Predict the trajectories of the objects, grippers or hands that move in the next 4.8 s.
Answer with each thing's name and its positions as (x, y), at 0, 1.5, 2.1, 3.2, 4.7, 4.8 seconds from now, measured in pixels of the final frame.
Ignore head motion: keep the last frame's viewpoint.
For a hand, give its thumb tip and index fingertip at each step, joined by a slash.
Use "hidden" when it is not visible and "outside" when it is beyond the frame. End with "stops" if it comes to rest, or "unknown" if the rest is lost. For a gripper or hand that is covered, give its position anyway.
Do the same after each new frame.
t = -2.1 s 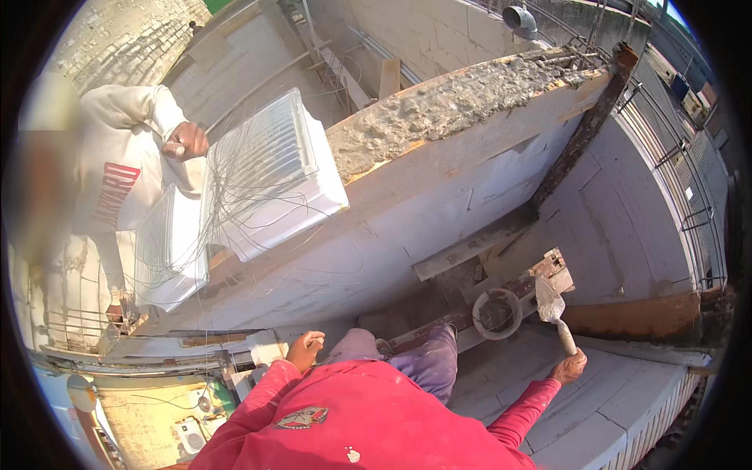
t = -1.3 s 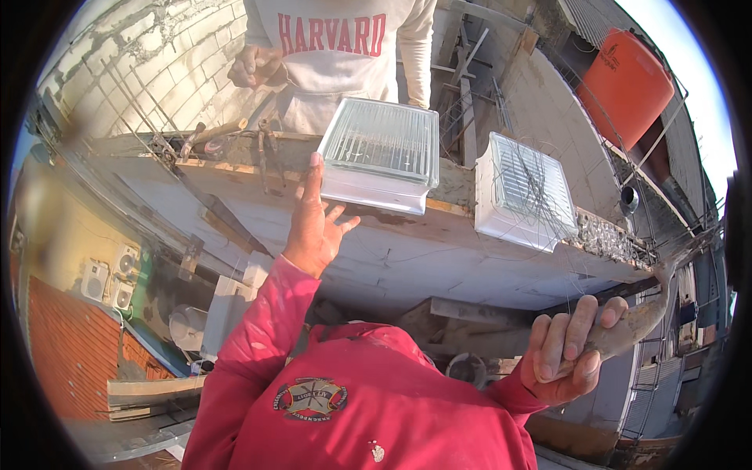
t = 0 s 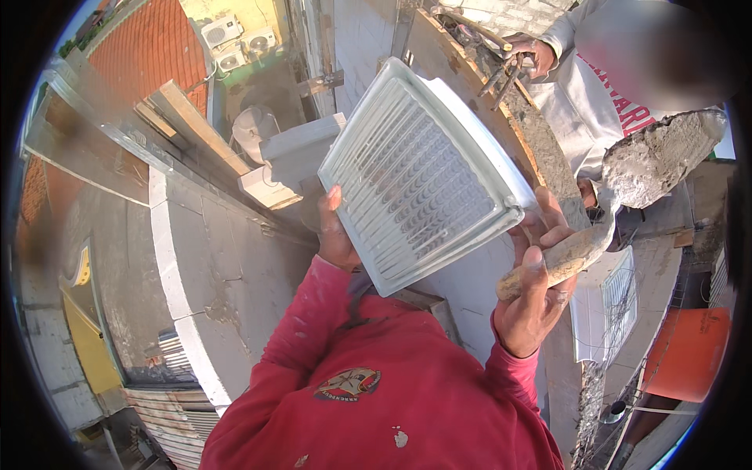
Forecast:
mortar trowel with wooden handle: (611, 211) (338, 210) (338, 220) (261, 185) (263, 194) (264, 194)
ribbed glass block: (421, 179) (326, 305) (334, 301) (346, 303) stops
left hand: (329, 186)/(368, 171) (302, 310)/(308, 312) (309, 303)/(313, 311) (320, 306)/(321, 314) stops
right hand: (531, 247)/(543, 236) (339, 216)/(346, 212) (342, 219)/(348, 219) (272, 192)/(270, 182) (272, 191)/(267, 202) (274, 192)/(271, 202)

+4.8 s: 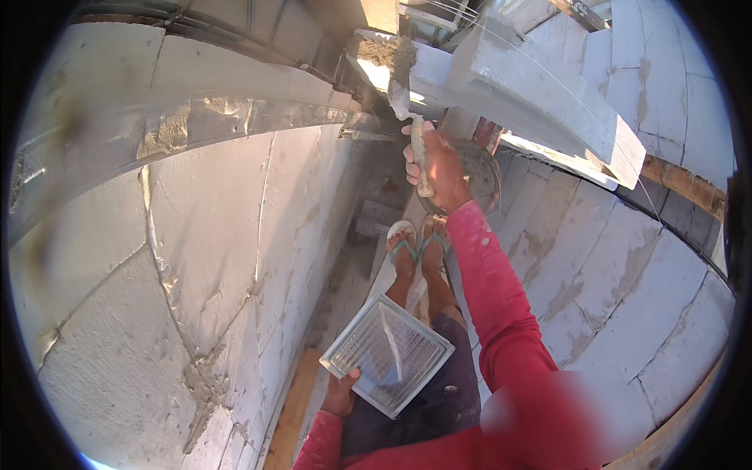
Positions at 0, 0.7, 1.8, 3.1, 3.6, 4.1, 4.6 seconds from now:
mortar trowel with wooden handle: (404, 108) (476, 210) (405, 122) (427, 91) (414, 74) (417, 76) (415, 114)
right hand: (429, 128)/(407, 134) (469, 229)/(479, 222) (435, 139)/(407, 146) (385, 138)/(419, 110) (401, 126)/(415, 93) (419, 130)/(421, 97) (399, 154)/(411, 131)

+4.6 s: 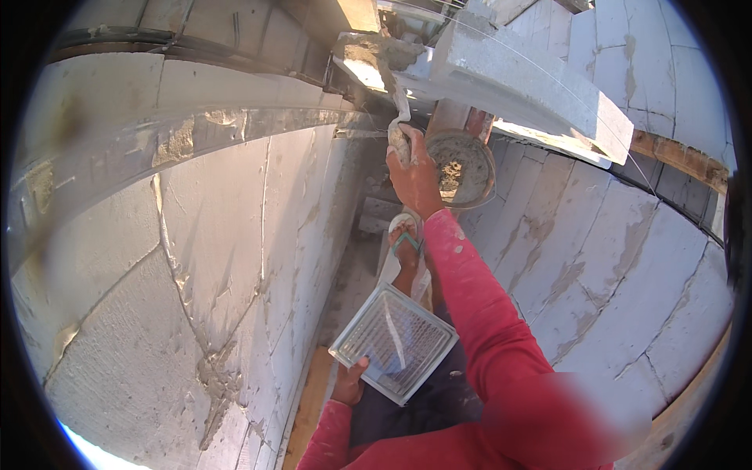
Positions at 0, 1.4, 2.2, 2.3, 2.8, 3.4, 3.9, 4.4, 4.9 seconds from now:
mortar trowel with wooden handle: (402, 112) (418, 122) (402, 70) (394, 67) (386, 101) (378, 97) (399, 115) (418, 121) (420, 140)
right hand: (390, 151)/(400, 128) (404, 169)/(416, 151) (396, 114)/(408, 98) (395, 111)/(405, 91) (372, 137)/(380, 122) (375, 138)/(384, 117) (396, 153)/(406, 134) (409, 155)/(418, 139) (414, 178)/(425, 159)

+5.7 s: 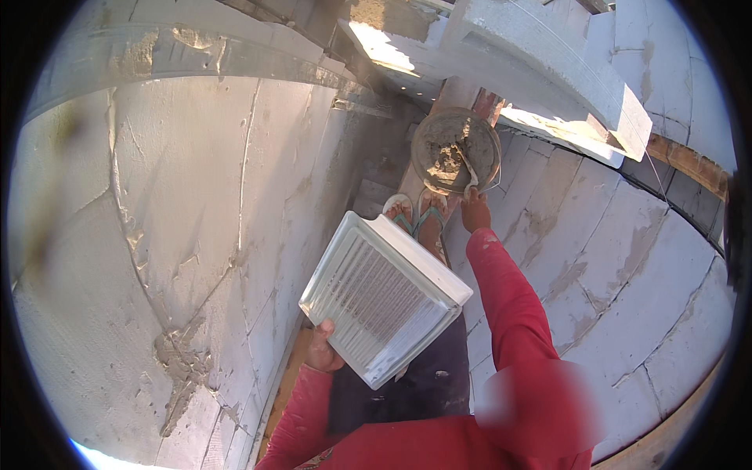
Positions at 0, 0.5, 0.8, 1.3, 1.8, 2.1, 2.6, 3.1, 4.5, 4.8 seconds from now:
ribbed glass block: (382, 300) (393, 267) (432, 242) (468, 69) outside outside outside outside stops
left hand: (326, 324)/(345, 298) (324, 298)/(352, 262) (357, 277)/(347, 182) (328, 110)/(385, 55) (323, 17)/outside (324, 17)/outside (350, 19)/(350, 4) (360, 20)/(357, 15) (389, 17)/(346, 2) (377, 11)/(354, 1)
right hand: (460, 201)/(470, 189) (515, 211)/(483, 182) (518, 305)/(534, 159) (588, 171)/outside unknown

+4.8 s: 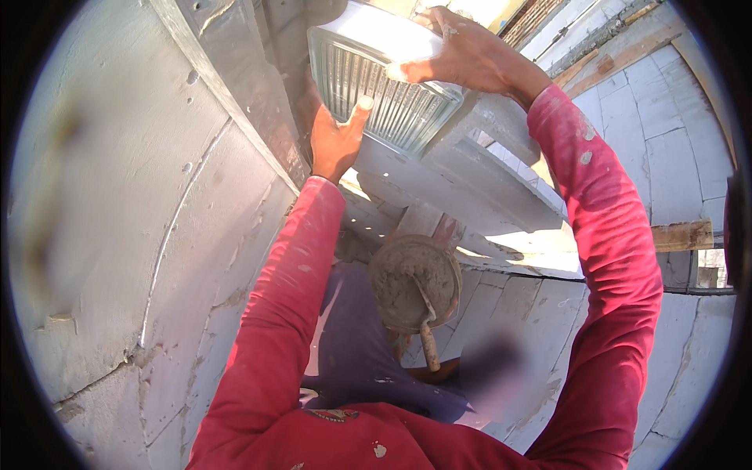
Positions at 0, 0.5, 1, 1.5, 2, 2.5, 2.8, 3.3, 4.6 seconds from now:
left hand: (369, 101)/(346, 90) (368, 103)/(341, 88) (363, 105)/(328, 105) (367, 109)/(336, 97) (363, 121)/(319, 104) (365, 123)/(315, 100) (363, 121)/(316, 101) (364, 122)/(321, 102) (355, 130)/(318, 113)
right hand: (408, 74)/(429, 12) (420, 74)/(438, 14) (410, 73)/(440, 22) (412, 73)/(432, 11) (415, 74)/(436, 18) (416, 75)/(436, 20) (416, 76)/(438, 21) (413, 74)/(428, 21) (421, 79)/(429, 32)

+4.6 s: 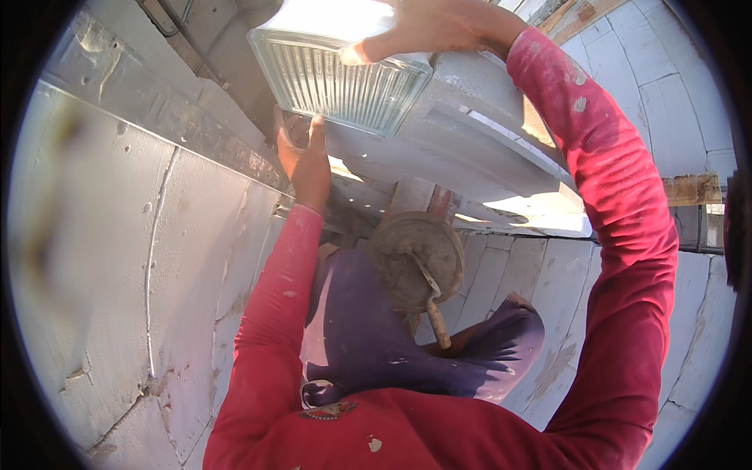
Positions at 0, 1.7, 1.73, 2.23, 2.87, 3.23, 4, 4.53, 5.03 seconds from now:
ribbed glass block: (341, 73) (311, 111) (310, 110) (319, 108) (328, 109) (338, 53) (338, 61) (337, 78) (336, 82)
left hand: (318, 119)/(279, 109) (236, 84)/(255, 98) (235, 85)/(255, 98) (238, 88)/(260, 97) (259, 91)/(275, 92) (271, 66)/(284, 79) (252, 73)/(276, 98) (261, 60)/(283, 96) (251, 68)/(278, 85)
right hand: (365, 54)/(373, 0) (401, 106)/(388, 114) (400, 108)/(388, 115) (402, 113)/(386, 120) (408, 89)/(387, 91) (406, 62)/(399, 1) (399, 106)/(397, 14) (421, 55)/(410, 23) (440, 29)/(417, 36)

